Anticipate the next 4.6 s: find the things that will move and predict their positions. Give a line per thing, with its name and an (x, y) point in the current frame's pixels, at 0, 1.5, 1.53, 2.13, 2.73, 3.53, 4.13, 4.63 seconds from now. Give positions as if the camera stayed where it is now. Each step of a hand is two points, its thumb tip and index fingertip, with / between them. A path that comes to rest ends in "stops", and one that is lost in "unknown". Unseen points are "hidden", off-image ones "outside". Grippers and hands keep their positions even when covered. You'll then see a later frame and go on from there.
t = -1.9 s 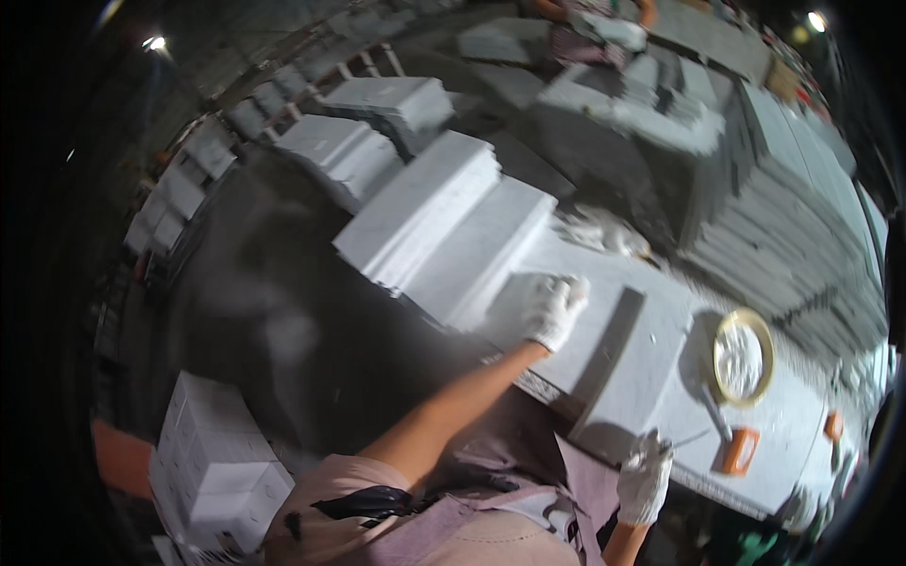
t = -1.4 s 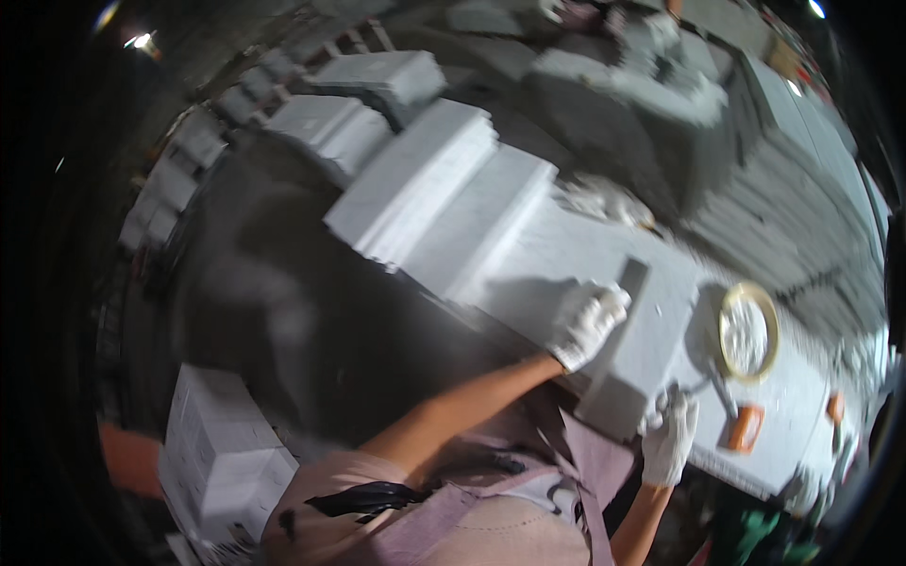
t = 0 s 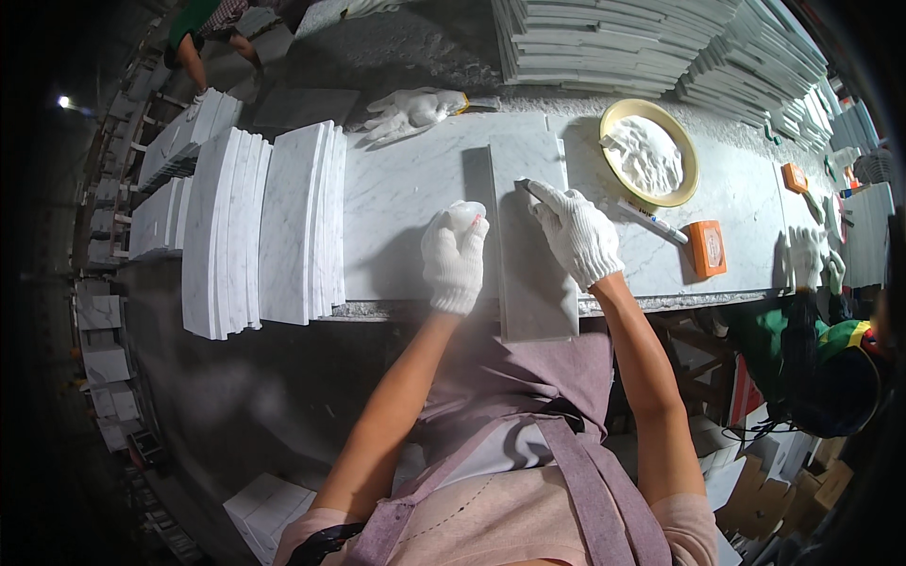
small translucent glue bottle with red label: (469, 215) (468, 216) (468, 216) (464, 210) (464, 187) (481, 185) stops
thin metal scraper blade: (525, 187) (535, 209) (535, 209) (539, 212) (516, 240) stops
left hand: (481, 220)/(463, 212) (485, 219)/(466, 220) (487, 218)/(466, 222) (470, 219)/(458, 215) (454, 204)/(465, 171) (467, 190)/(480, 167) (471, 189)/(491, 164) (468, 187)/(487, 164)
right hand: (542, 211)/(534, 188) (554, 232)/(541, 210) (554, 232)/(541, 208) (559, 238)/(547, 217) (523, 281)/(523, 242) (526, 279)/(526, 247) stops

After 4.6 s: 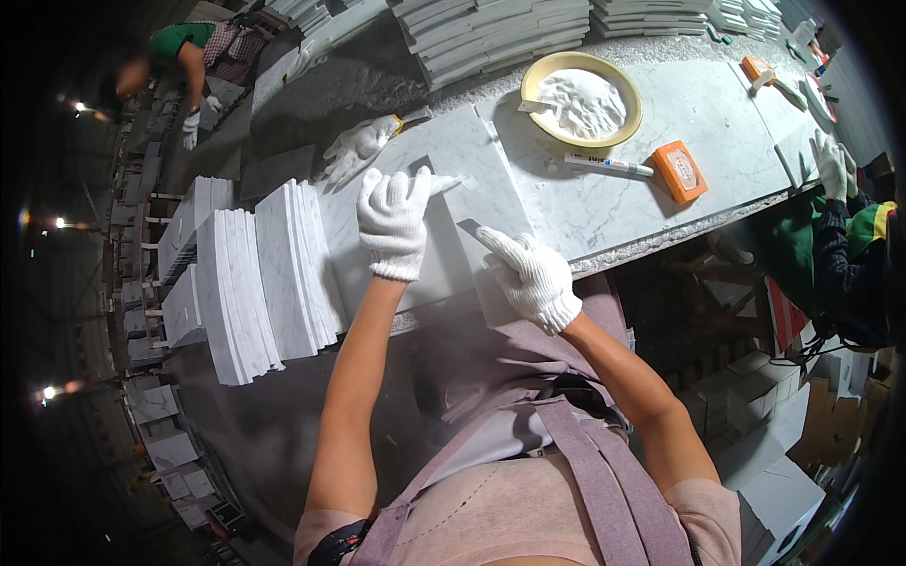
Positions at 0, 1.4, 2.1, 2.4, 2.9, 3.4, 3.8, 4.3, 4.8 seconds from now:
small translucent glue bottle with red label: (426, 188) (373, 222) stops
thin metal scraper blade: (471, 228) (509, 218) (519, 250) (513, 250) (510, 251) (510, 249) (508, 250) (511, 249) (518, 245)
left hand: (415, 197)/(424, 170) (394, 239)/(358, 230) (480, 212)/(456, 178) (486, 203)/(464, 152) (481, 199)/(465, 166) (477, 172)/(450, 134) (485, 201)/(464, 162) (472, 161)/(444, 134) (490, 197)/(464, 157)
right hand: (496, 264)/(482, 231) (516, 259)/(522, 221) (534, 283)/(526, 249) (526, 286)/(518, 256) (524, 286)/(516, 257) (532, 285)/(519, 255) (525, 285)/(514, 258) (527, 284)/(515, 258) (539, 284)/(525, 257)

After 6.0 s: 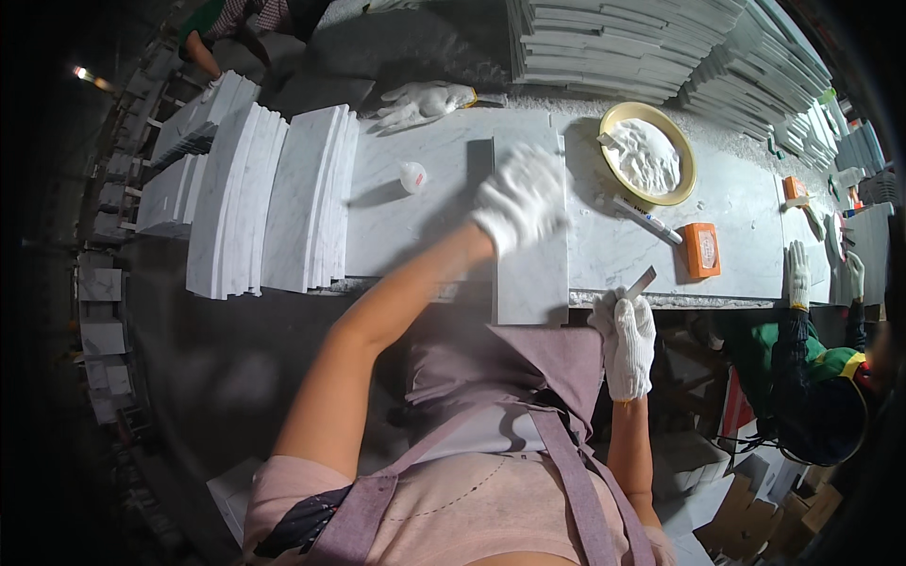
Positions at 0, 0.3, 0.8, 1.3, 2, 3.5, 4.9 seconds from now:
thin metal scraper blade: (640, 284) (616, 220) (532, 165) (524, 161) (516, 163) (611, 291) (636, 348)
left hand: (549, 220)/(553, 180) (544, 276)/(551, 240) (517, 255)/(521, 230) (516, 256)/(521, 228) (518, 257)/(520, 230) (498, 159)/(481, 135) (537, 185)/(540, 144)
right hand: (623, 300)/(617, 290) (618, 249)/(614, 242) (554, 187)/(549, 171) (552, 184)/(539, 162) (550, 185)/(531, 161) (616, 316)/(604, 307) (628, 361)/(618, 357)

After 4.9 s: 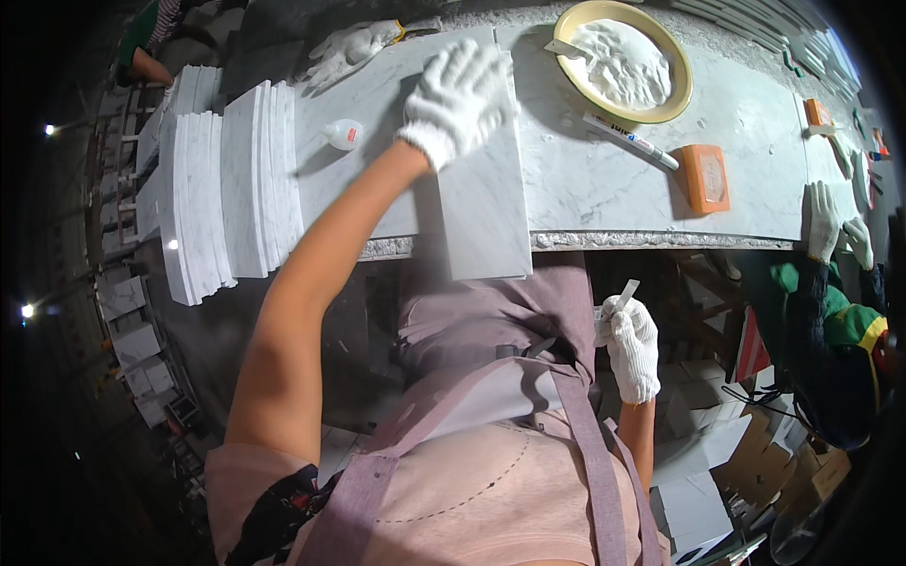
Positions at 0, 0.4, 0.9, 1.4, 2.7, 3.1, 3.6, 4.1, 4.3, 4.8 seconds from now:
thin metal scraper blade: (626, 296) (620, 299) (505, 243) (476, 236) (608, 90) (603, 87) (543, 109) (489, 121) (488, 118) (556, 162)
left hand: (495, 110)/(491, 63) (530, 310)/(565, 317) (482, 214)/(480, 173) (494, 145)/(485, 109) (464, 200)/(465, 172) (464, 202)/(465, 175) (464, 199)/(465, 171) (466, 198)/(462, 170) (466, 199)/(466, 170) (396, 179)/(360, 172)
right hand: (616, 312)/(606, 305) (605, 312)/(598, 301) (514, 262)/(508, 248) (502, 261)/(491, 236) (628, 109)/(631, 105) (627, 104)/(624, 99) (572, 131)/(574, 120) (518, 151)/(516, 129) (519, 141)/(520, 113) (544, 198)/(532, 183)

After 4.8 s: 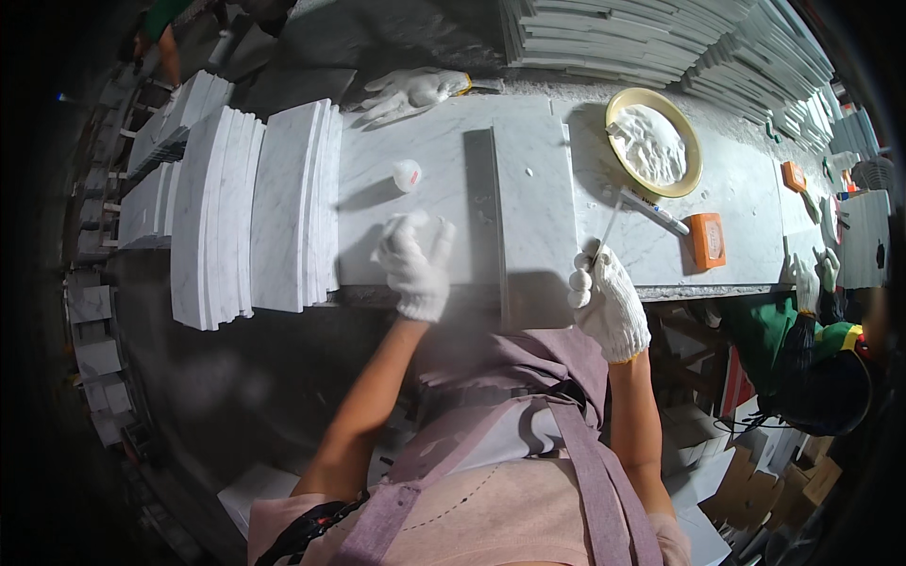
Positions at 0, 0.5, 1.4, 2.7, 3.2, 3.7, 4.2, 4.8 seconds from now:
small translucent glue bottle with red label: (406, 175) (413, 175) (464, 199) (463, 198) (461, 199) (476, 176) (469, 170) (475, 177)
thin metal scraper blade: (610, 226) (587, 220) (531, 181) (536, 172) (536, 203) (529, 218) (526, 176) (526, 217)
left hand: (451, 228)/(420, 215) (425, 177)/(401, 172) (478, 208)/(458, 189) (476, 207)/(455, 189) (473, 205)/(457, 187) (471, 186)/(468, 156) (462, 185)/(457, 154) (465, 188)/(469, 157)
right hand: (601, 256)/(586, 243) (586, 238)/(591, 204) (542, 216)/(542, 188) (545, 207)/(541, 178) (554, 232)/(546, 209) (537, 259)/(540, 226) (536, 208)/(535, 181) (537, 260)/(534, 225)

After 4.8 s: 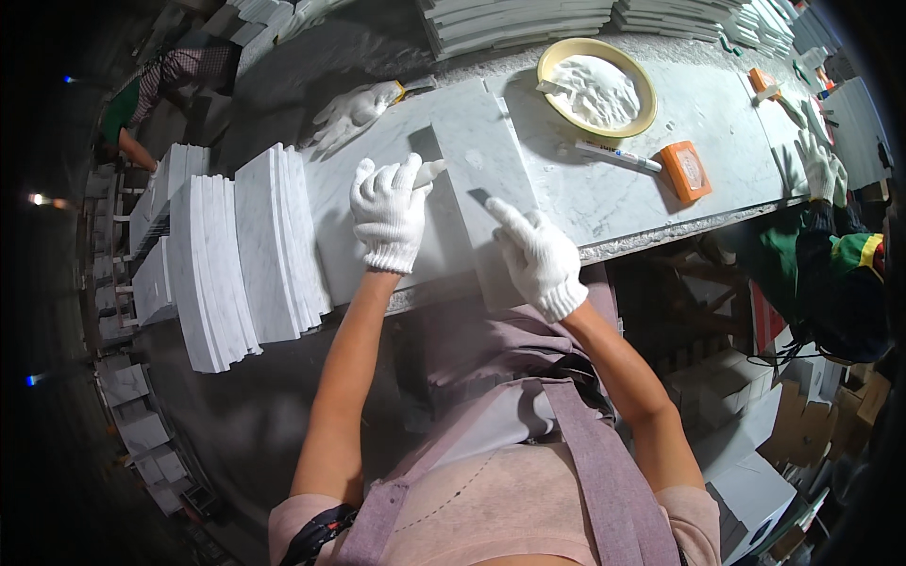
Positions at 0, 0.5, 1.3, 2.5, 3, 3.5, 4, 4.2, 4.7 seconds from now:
small translucent glue bottle with red label: (422, 174) (432, 160) (437, 158) (437, 158) (437, 158) (439, 158) (439, 157) (436, 156) (365, 165)
left hand: (423, 187)/(415, 157) (422, 165)/(424, 143) (421, 163)/(428, 139) (424, 156)/(427, 141) (425, 157)/(428, 141) (427, 155)/(429, 142) (426, 155)/(432, 140) (423, 160)/(425, 140) (382, 170)/(360, 160)

